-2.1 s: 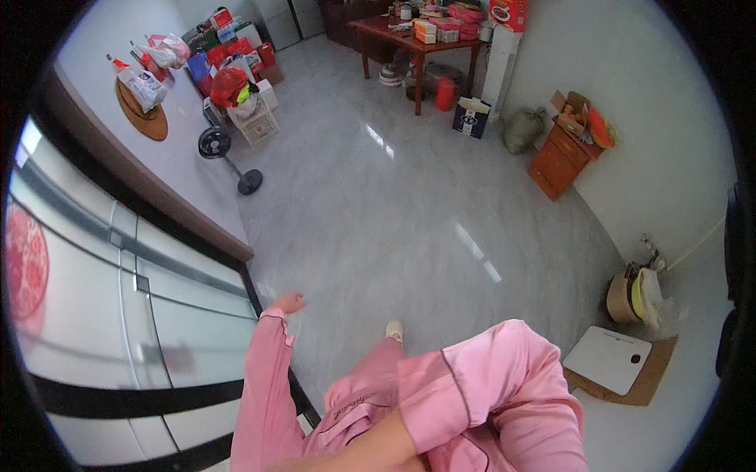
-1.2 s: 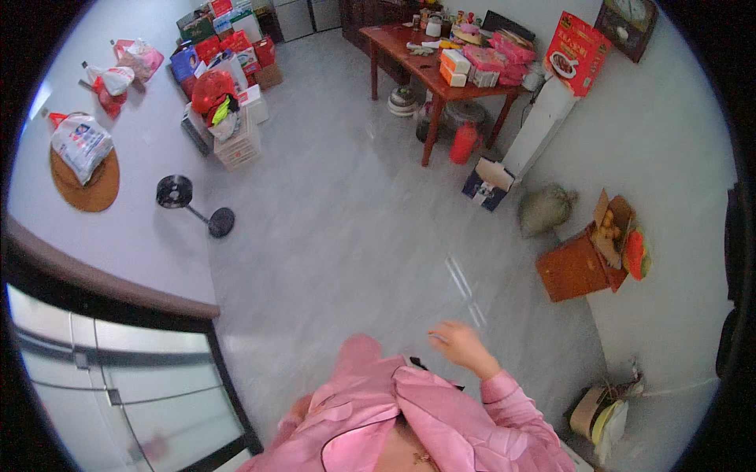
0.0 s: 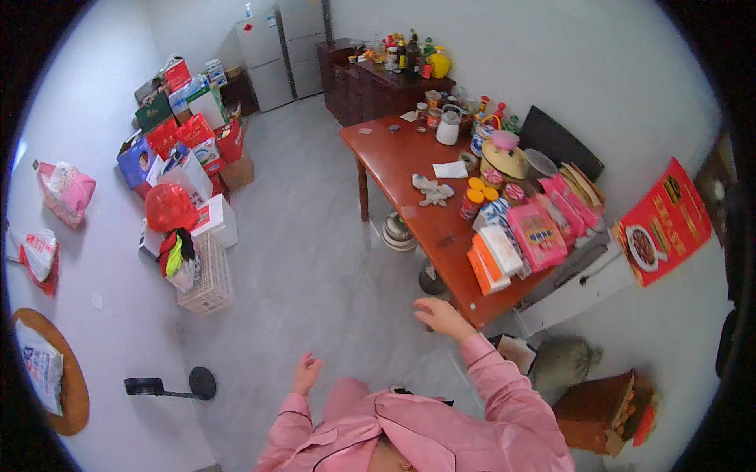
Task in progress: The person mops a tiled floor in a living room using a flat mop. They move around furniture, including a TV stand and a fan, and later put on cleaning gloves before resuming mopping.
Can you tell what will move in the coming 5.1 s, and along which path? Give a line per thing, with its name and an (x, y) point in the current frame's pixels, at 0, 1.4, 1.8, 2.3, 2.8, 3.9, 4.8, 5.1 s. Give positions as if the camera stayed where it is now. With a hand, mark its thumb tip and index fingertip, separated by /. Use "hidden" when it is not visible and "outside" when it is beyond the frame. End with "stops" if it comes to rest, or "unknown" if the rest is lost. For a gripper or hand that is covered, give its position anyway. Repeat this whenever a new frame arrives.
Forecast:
white work glove with blue cuff: (437, 195) (458, 162) (426, 196) (337, 368) outside hidden hidden hidden
white work glove with blue cuff: (423, 183) (419, 175) (404, 187) (365, 333) (359, 455) outside hidden hidden
left hand: (322, 361)/(312, 352) (415, 171)/(414, 172) (423, 182)/(437, 185) (377, 364)/(390, 371) outside unknown
right hand: (420, 316)/(419, 304) (468, 175)/(472, 178) (435, 221)/(444, 221) (319, 400)/(330, 402) outside unknown

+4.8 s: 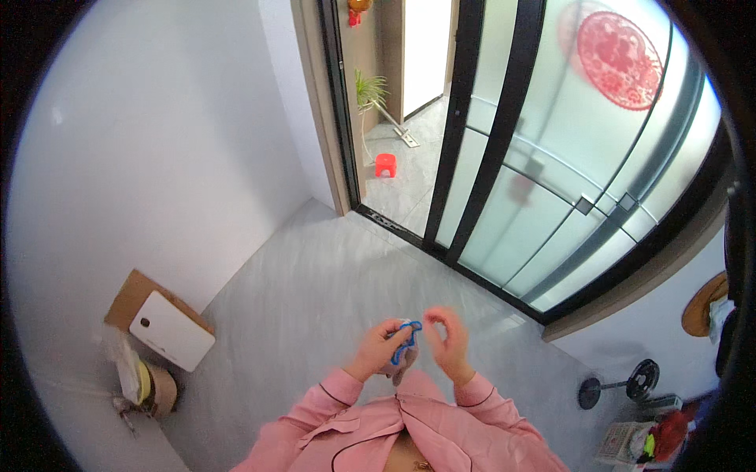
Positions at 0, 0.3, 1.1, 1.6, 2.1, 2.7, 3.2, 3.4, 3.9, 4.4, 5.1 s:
white work glove with blue cuff: (404, 345) (389, 273) (391, 138) (397, 111) (413, 95) (450, 98) (465, 94) (478, 86) (487, 73) (499, 70) (497, 74)
white work glove with blue cuff: (396, 363) (391, 290) (370, 147) (393, 125) hidden hidden hidden (457, 93) (473, 81) (477, 83) (481, 72)
left hand: (408, 333)/(411, 331) (382, 250)/(388, 253) (395, 145)/(389, 149) (399, 119)/(395, 123) (416, 103)/(412, 108) (444, 99)/(439, 101) (457, 96)/(454, 98) (470, 91)/(468, 94) (482, 81)/(481, 81) (482, 77)/(482, 80) (485, 67)/(483, 70)
right hand: (427, 326)/(429, 317) (382, 246)/(383, 240) (386, 141)/(386, 139) (389, 117)/(390, 115) (421, 89)/(412, 87) (453, 97)/(456, 100) (471, 92)/(472, 97) (486, 82)/(483, 82) (498, 71)/(490, 65) (498, 64)/(496, 66) (490, 69)/(490, 74)

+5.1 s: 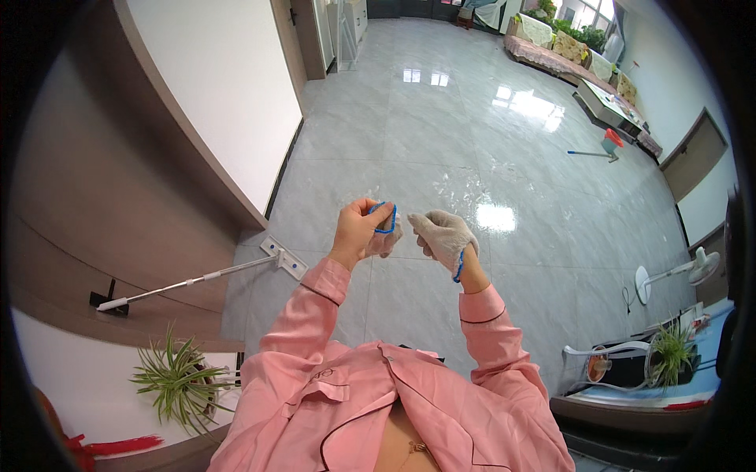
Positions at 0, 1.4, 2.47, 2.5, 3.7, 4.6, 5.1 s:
white work glove with blue cuff: (445, 238) (377, 282) (371, 293) (374, 293) (433, 276) (395, 313) (393, 268)
white work glove with blue cuff: (383, 232) (339, 233) (346, 248) (356, 247) (398, 240) (376, 229) (247, 290)
left hand: (390, 204)/(385, 212) (334, 216)/(353, 200) (341, 221)/(356, 218) (341, 220)/(355, 215) (365, 200)/(423, 180) (369, 186)/(397, 179) (236, 268)/(241, 271)
right hand: (415, 224)/(419, 237) (353, 280)/(361, 279) (351, 302)/(359, 297) (350, 303)/(358, 298) (407, 255)/(384, 249) (369, 313)/(362, 304) (372, 270)/(373, 268)

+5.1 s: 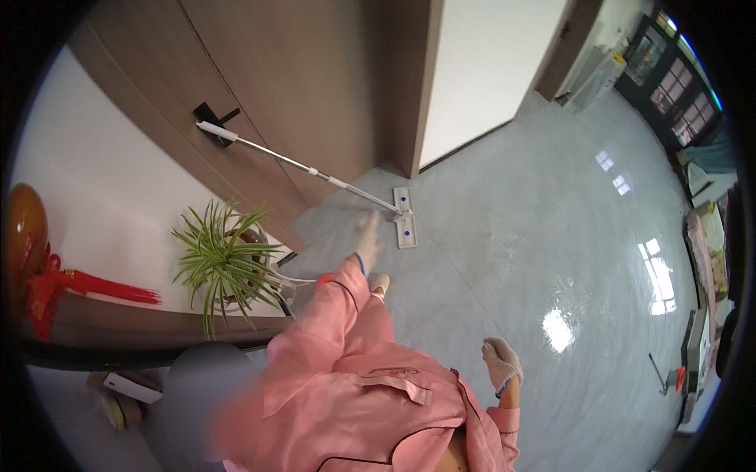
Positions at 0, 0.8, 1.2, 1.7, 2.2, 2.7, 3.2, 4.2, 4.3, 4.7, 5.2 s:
white work glove with blue cuff: (502, 362) (475, 260) (446, 106) (455, 128) (548, 215) (635, 276) (594, 190) (589, 148) (589, 147) (612, 162) (632, 180)
white work glove with blue cuff: (367, 242) (251, 156) (431, 177) (400, 192) (455, 231) (569, 288) (503, 201) (516, 186) (514, 185) (546, 186) (575, 204)
white flat mop with metal handle: (331, 179) (325, 178) (424, 177) (402, 186) (444, 217) (568, 266) (496, 185) (498, 167) (499, 169) (533, 174) (570, 192)
left hand: (378, 218)/(376, 218) (252, 135)/(253, 141) (449, 171)/(449, 157) (417, 179)/(420, 184) (470, 228)/(468, 232) (581, 285)/(578, 291) (515, 197)/(513, 205) (529, 184)/(528, 190) (527, 184)/(526, 189) (559, 186)/(558, 188) (586, 202)/(583, 205)
right hand: (488, 348)/(488, 344) (459, 246)/(458, 251) (430, 103)/(435, 98) (459, 118)/(459, 133) (534, 218)/(542, 222) (625, 275)/(630, 281) (590, 188)/(590, 192) (590, 144)/(588, 152) (587, 142)/(588, 152) (606, 160)/(610, 165) (625, 181)/(629, 180)

